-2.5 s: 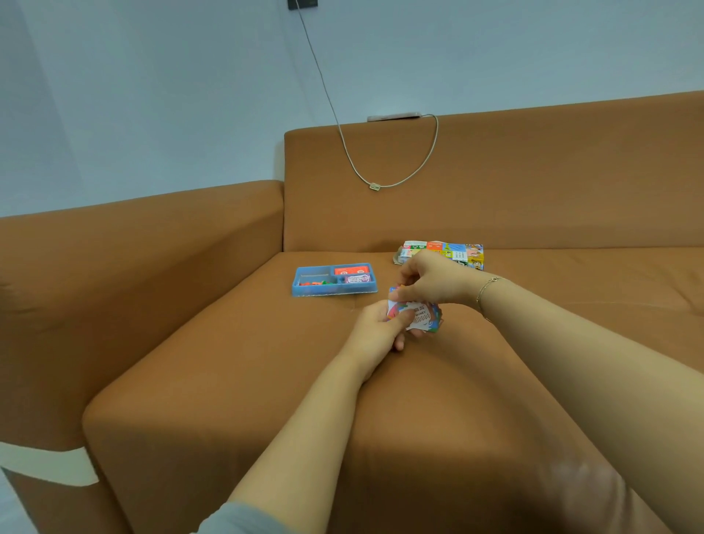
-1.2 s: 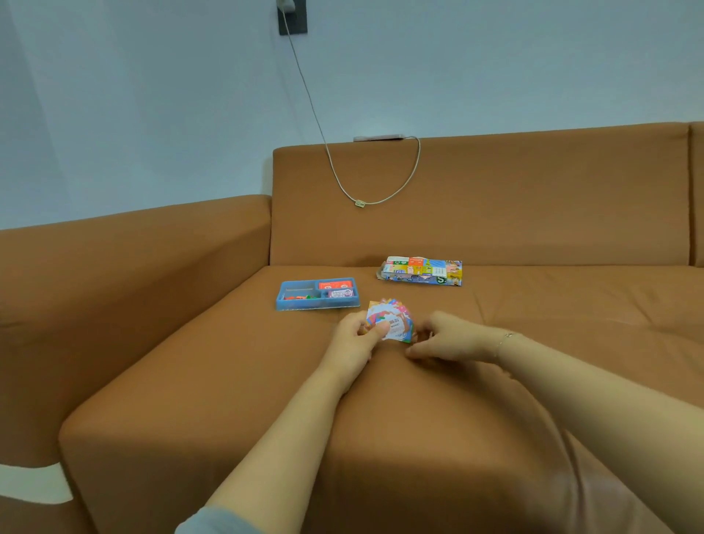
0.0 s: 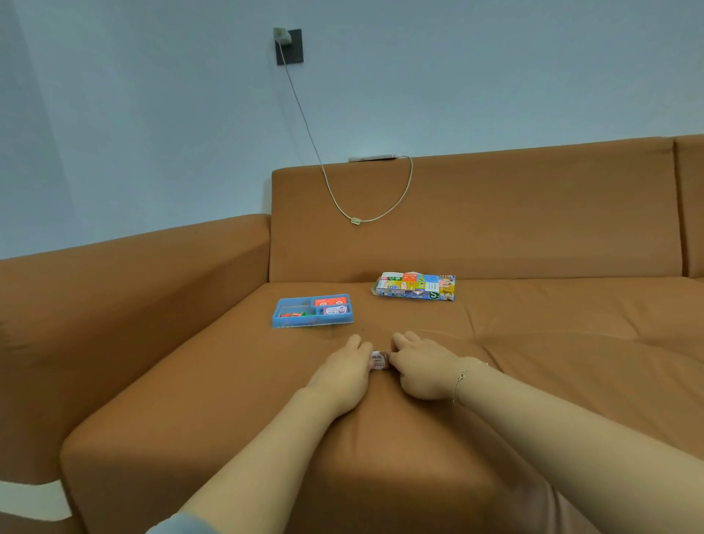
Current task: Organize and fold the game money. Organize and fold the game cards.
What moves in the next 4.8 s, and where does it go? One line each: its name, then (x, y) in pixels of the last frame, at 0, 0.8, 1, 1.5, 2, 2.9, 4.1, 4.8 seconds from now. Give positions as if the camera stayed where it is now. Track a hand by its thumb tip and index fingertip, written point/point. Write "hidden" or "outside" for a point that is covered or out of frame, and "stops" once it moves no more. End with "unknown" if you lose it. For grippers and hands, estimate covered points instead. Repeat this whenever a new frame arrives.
stack of multicolored game money: (378, 360) (208, 360) (201, 363) (205, 367) (203, 358) (203, 362) (191, 364) (191, 364)
left hand: (371, 358)/(365, 360) (193, 364)/(196, 353) (186, 363)/(185, 358) (199, 355)/(189, 348) (203, 347)/(210, 331) (203, 358)/(195, 358) (316, 321)/(316, 317) (288, 323)/(298, 311)
right hand: (401, 365)/(395, 361) (300, 358)/(281, 349) (285, 362)/(264, 356) (285, 360)/(263, 356) (280, 359)/(261, 355) (280, 359)/(263, 355) (344, 318)/(347, 320) (338, 316)/(338, 316)

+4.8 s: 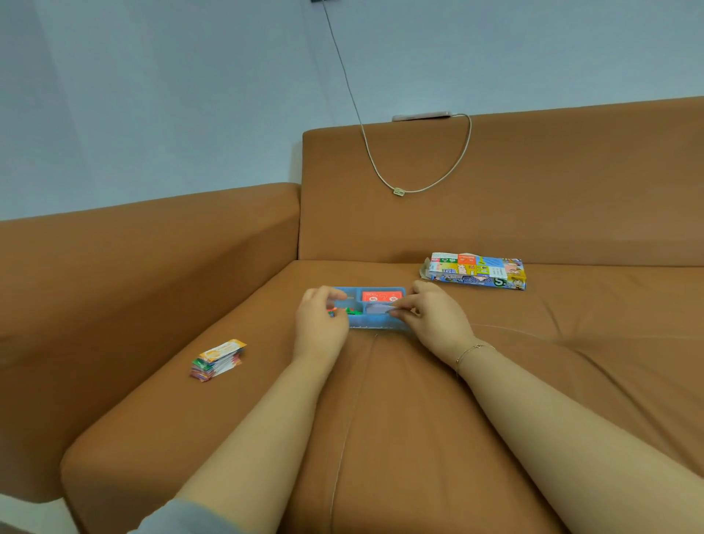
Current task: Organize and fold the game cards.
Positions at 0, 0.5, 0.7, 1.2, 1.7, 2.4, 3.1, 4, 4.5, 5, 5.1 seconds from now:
stack of purple and white game cards: (384, 309) (361, 340) (359, 335) (351, 332) (351, 333) (351, 335) (354, 337) (351, 342) (349, 368) (231, 332) (228, 343)
left hand: (331, 312)/(343, 298) (358, 342)/(369, 341) (353, 337)/(361, 334) (349, 333)/(353, 322) (346, 332)/(353, 323) (347, 334)/(356, 328) (348, 335)/(357, 330) (339, 341)/(351, 327) (335, 359)/(345, 342) (207, 323)/(216, 318) (204, 335)/(215, 328)
right hand: (390, 305)/(389, 305) (392, 335)/(369, 325) (375, 318)/(379, 330) (359, 316)/(368, 332) (361, 321)/(367, 332) (357, 313)/(364, 326) (356, 315)/(362, 326) (361, 339)/(366, 339) (360, 367)/(358, 352) (328, 358)/(324, 359) (331, 357)/(325, 362)

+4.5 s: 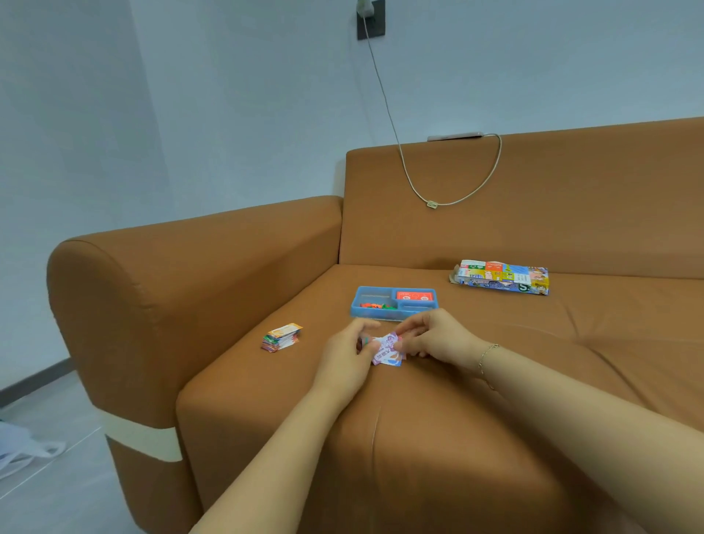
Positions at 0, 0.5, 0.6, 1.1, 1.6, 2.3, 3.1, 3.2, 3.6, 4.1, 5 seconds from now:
stack of purple and white game cards: (386, 350) (292, 317) (289, 326) (289, 328) (285, 329) stops
stack of red game cards: (415, 295) (415, 295) (415, 295) (415, 295) (415, 295) (412, 296) (436, 279) (452, 282) (448, 282) (447, 295) (443, 293)
left hand: (375, 340)/(384, 327) (276, 307)/(282, 304) (273, 317)/(281, 313) (271, 319)/(276, 319) (309, 331)/(316, 323) (381, 295)/(389, 292) (382, 283)/(390, 272) (393, 274)/(403, 267) (437, 276)/(445, 287) (439, 298)/(439, 300) (442, 293)/(449, 303)
right hand: (395, 348)/(394, 337) (369, 341)/(365, 342) (371, 340)/(366, 344) (381, 335)/(372, 339) (396, 349)/(385, 345) (416, 287)/(411, 286) (449, 279)/(438, 275) (467, 280)/(453, 271) (462, 277)/(448, 269) (457, 276)/(464, 291) (457, 284)/(459, 286)

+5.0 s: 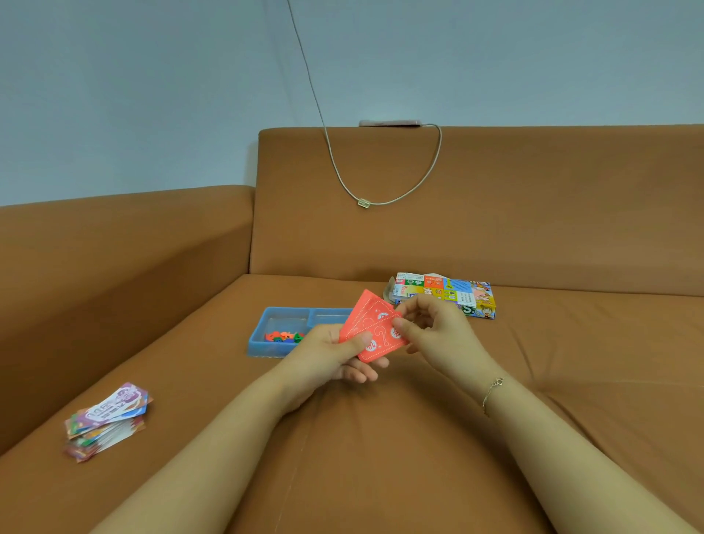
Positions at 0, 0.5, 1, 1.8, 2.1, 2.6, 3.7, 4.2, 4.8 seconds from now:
stack of red game cards: (374, 328) (384, 338) (385, 345) (385, 350) (387, 354) (390, 357) (389, 360) (391, 362) (390, 354)
left hand: (373, 333)/(382, 343) (379, 345)/(381, 355) (382, 352)/(382, 359) (385, 356)/(383, 363) (387, 360)/(385, 366) (390, 361)/(383, 371) (390, 362)/(383, 372) (391, 365)/(386, 374) (388, 355)/(382, 365)
right hand: (392, 317)/(395, 321) (384, 312)/(396, 330) (388, 314)/(397, 326) (392, 322)/(393, 325) (389, 322)/(395, 327) (397, 324)/(397, 328) (391, 323)/(399, 331) (388, 321)/(394, 328) (393, 326)/(414, 335)

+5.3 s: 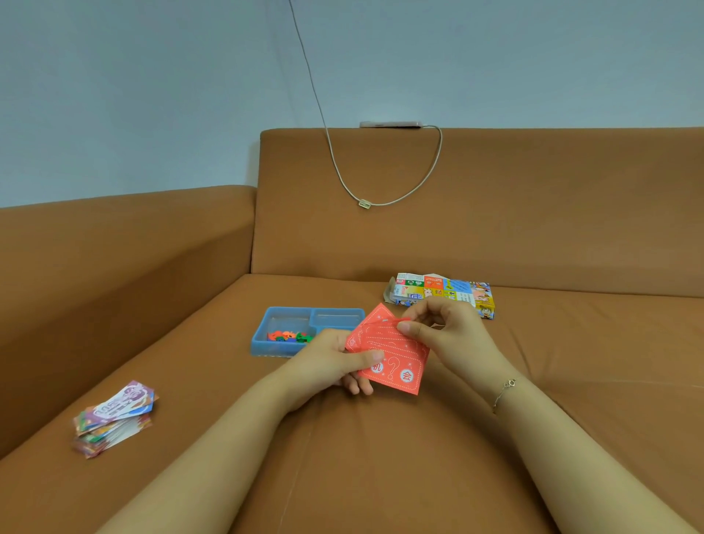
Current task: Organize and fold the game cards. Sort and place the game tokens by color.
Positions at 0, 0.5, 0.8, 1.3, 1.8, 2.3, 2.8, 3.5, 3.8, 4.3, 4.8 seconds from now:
stack of red game cards: (389, 349) (383, 327) (379, 361) (377, 363) (355, 328) (186, 338) (183, 345) (178, 354) stops
blue plastic compartment tray: (309, 331) (309, 331) (309, 331) (309, 331) (309, 331) (309, 331) (309, 331) (323, 333) (332, 317) (358, 320) (373, 325)
pile of small colorful game tokens: (290, 337) (290, 337) (290, 337) (290, 337) (290, 337) (290, 337) (290, 337) (316, 339) (324, 329) (338, 339) (352, 350)
left hand: (386, 354)/(383, 360) (375, 329)/(376, 339) (373, 360)/(379, 346) (371, 362)/(383, 340) (363, 344)/(353, 330) (201, 336)/(172, 337) (228, 311)/(215, 316) (307, 324)/(316, 328) (317, 325)/(324, 321) (343, 349)/(346, 324) (350, 357)/(358, 331)
right hand: (397, 326)/(403, 324) (451, 294)/(427, 311) (427, 358)/(406, 348) (393, 358)/(393, 368) (398, 319)/(382, 322) (348, 360)/(336, 369) (370, 344)/(356, 347) (360, 338)/(372, 357) (374, 326)/(377, 329) (395, 348)/(392, 326) (418, 354)/(408, 321)

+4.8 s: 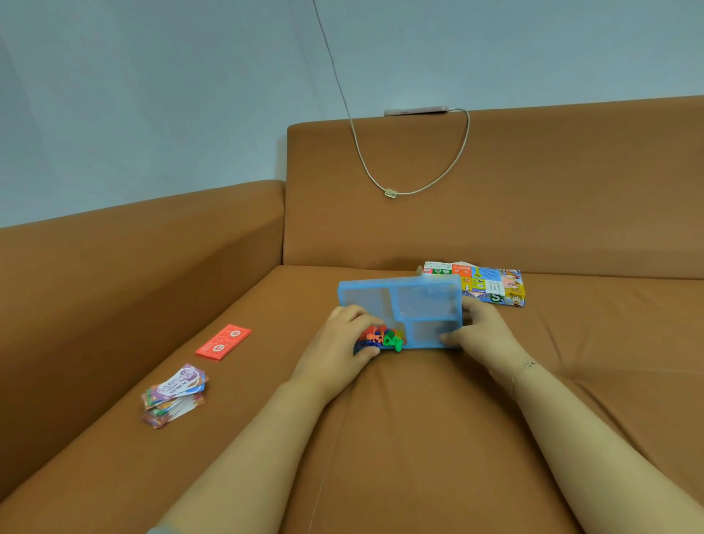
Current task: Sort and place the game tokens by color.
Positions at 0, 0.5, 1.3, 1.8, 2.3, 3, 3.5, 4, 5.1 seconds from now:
blue plastic compartment tray: (400, 314) (407, 308) (400, 286) (396, 296) stops
pile of small colorful game tokens: (381, 338) (390, 349) (390, 349) (390, 349) (387, 359) (406, 378) stops
blue game token: hidden hidden hidden (374, 367) (374, 367) (374, 367) (374, 367) (374, 367) (352, 344)
orange-red game token: hidden hidden hidden hidden hidden (405, 382) (405, 382) (405, 382) (422, 346)
left hand: (378, 344)/(386, 319) (369, 321)/(381, 313) (398, 351)/(396, 322) (366, 324)/(379, 311) (361, 353)/(378, 336) (358, 335)/(370, 324) (401, 351)/(419, 347) (388, 351)/(397, 353) (359, 353)/(366, 342)
right hand: (445, 342)/(435, 309) (451, 329)/(439, 299) (417, 295)/(434, 272) (460, 297)/(454, 280) (402, 349)/(385, 331) (442, 348)/(414, 336) (461, 349)/(434, 336) (433, 367)/(426, 359) (420, 353)/(421, 351)

